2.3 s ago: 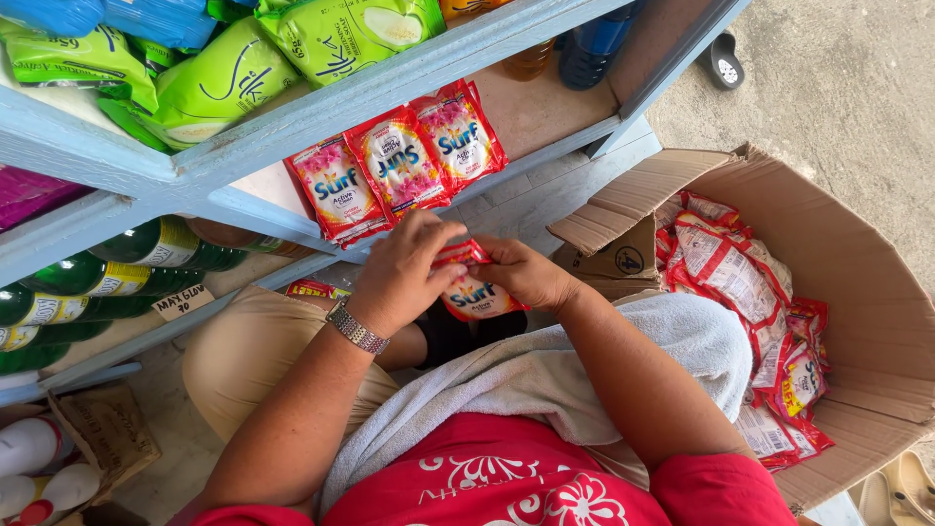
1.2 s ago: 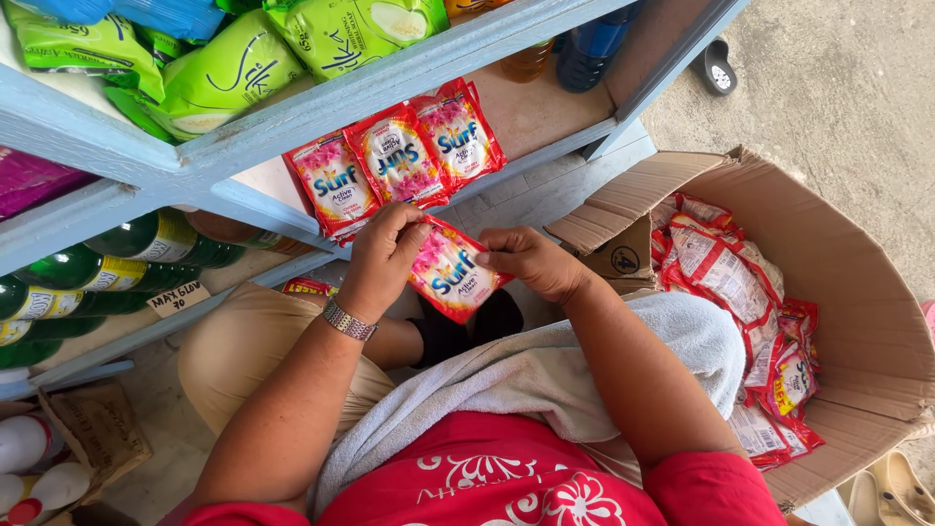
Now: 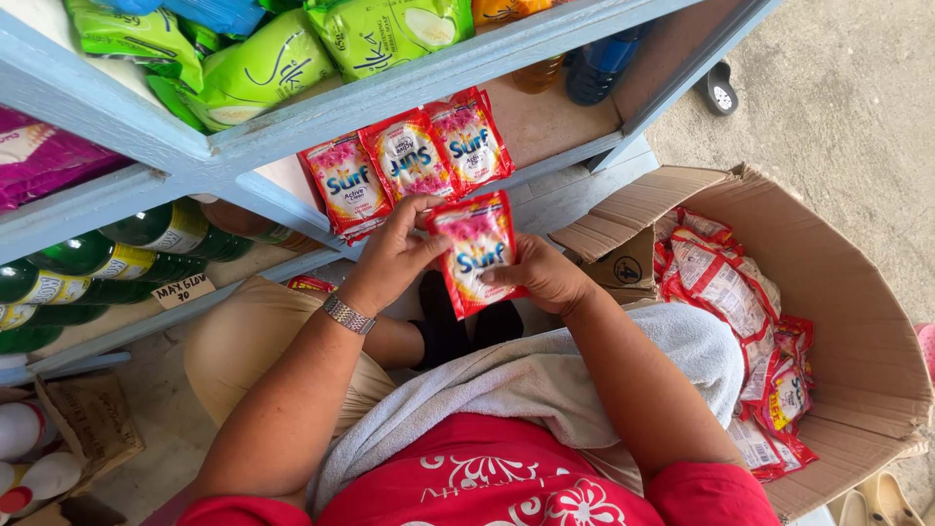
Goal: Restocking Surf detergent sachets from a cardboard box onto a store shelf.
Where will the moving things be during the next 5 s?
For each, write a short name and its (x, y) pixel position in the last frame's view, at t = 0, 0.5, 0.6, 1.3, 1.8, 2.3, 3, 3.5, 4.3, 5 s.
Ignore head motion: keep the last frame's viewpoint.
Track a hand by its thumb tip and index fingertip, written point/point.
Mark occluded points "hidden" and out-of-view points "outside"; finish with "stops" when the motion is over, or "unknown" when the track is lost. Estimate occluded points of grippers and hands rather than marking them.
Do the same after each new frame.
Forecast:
red Surf sachet bundle: (478, 254) (515, 255) (520, 259) (515, 260) (359, 164) (351, 187) (353, 179) (348, 175) (329, 170) (329, 170)
Surf sachet bundle with yellow FREE label: (786, 394) (786, 394) (786, 394) (786, 394) (786, 394) (786, 394) (786, 394) (786, 394) (786, 394) (781, 358)
left hand: (448, 240)/(442, 203) (489, 278)/(501, 249) (494, 285)/(508, 256) (483, 278)/(496, 253) (343, 223)/(340, 191) (337, 245)/(338, 206) (340, 238)/(335, 211) (350, 230)/(351, 215) (376, 235)/(381, 233) (397, 252)/(404, 245)
right hand: (482, 279)/(468, 258) (519, 258)/(506, 252) (524, 257)/(513, 254) (524, 263)/(514, 242) (384, 190)/(350, 158) (380, 203)/(354, 178) (379, 189)/(368, 165) (356, 239)/(335, 206) (770, 345)/(772, 343) (764, 376)/(777, 367)

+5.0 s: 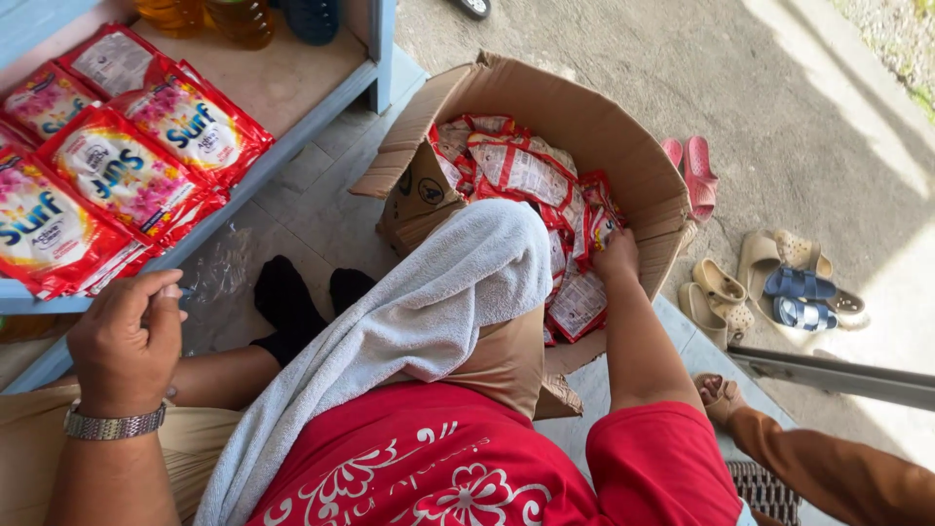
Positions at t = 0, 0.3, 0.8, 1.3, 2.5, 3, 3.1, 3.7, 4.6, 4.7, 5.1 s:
Surf sachet bundle with yellow FREE label: (602, 231) (597, 227) (413, 167) (128, 354) (223, 331) (232, 297) (239, 299) (261, 270) (151, 120) (159, 123) (166, 131)
left hand: (164, 290)/(170, 280) (163, 282)/(165, 276) (259, 294)/(263, 276) (198, 309)/(211, 257) (244, 295)/(234, 266) (244, 293)/(237, 267) (252, 293)/(233, 266) (265, 284)/(260, 250) (147, 146)/(129, 113) (154, 154)/(137, 123) (157, 161)/(144, 125)
right hand: (599, 250)/(606, 239) (611, 236)/(611, 230) (492, 174)/(485, 156) (264, 360)/(223, 367) (273, 308)/(248, 261) (287, 276)/(273, 252) (296, 282)/(283, 259) (320, 256)/(293, 240) (206, 111)/(165, 96) (209, 116)/(168, 101) (215, 124)/(176, 104)

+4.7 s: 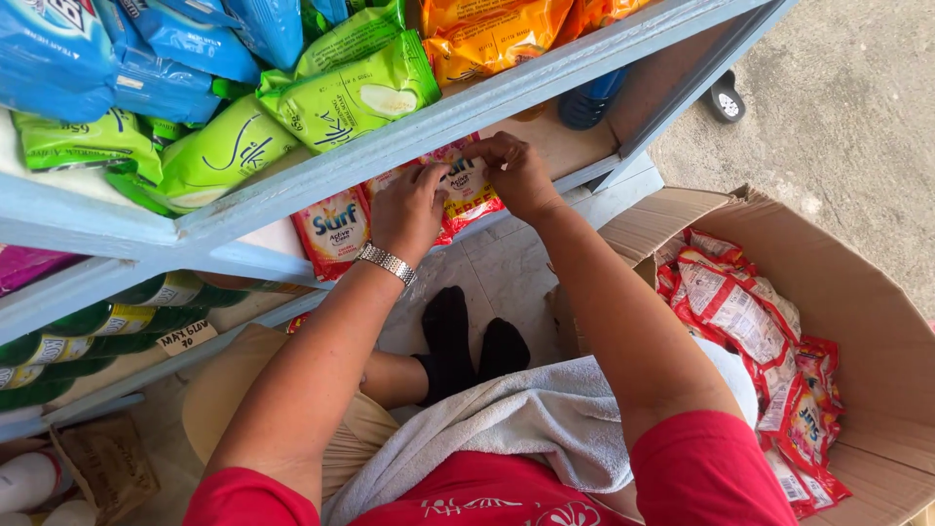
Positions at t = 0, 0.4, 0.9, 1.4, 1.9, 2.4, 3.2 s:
red Surf sachet strip: (806, 415) (806, 415) (806, 415) (806, 415) (791, 390) (802, 391) (826, 344)
left hand: (444, 194)/(446, 170) (441, 197)/(446, 170) (442, 203)/(444, 187) (431, 236)/(439, 220) (451, 254)/(458, 245) (458, 264)/(468, 256) (459, 274)/(468, 265)
right hand: (487, 171)/(467, 154) (485, 176)/(467, 155) (466, 179)/(443, 150) (645, 236)/(646, 195) (770, 420)/(789, 411) (797, 420)/(798, 412) (919, 332)/(915, 331)

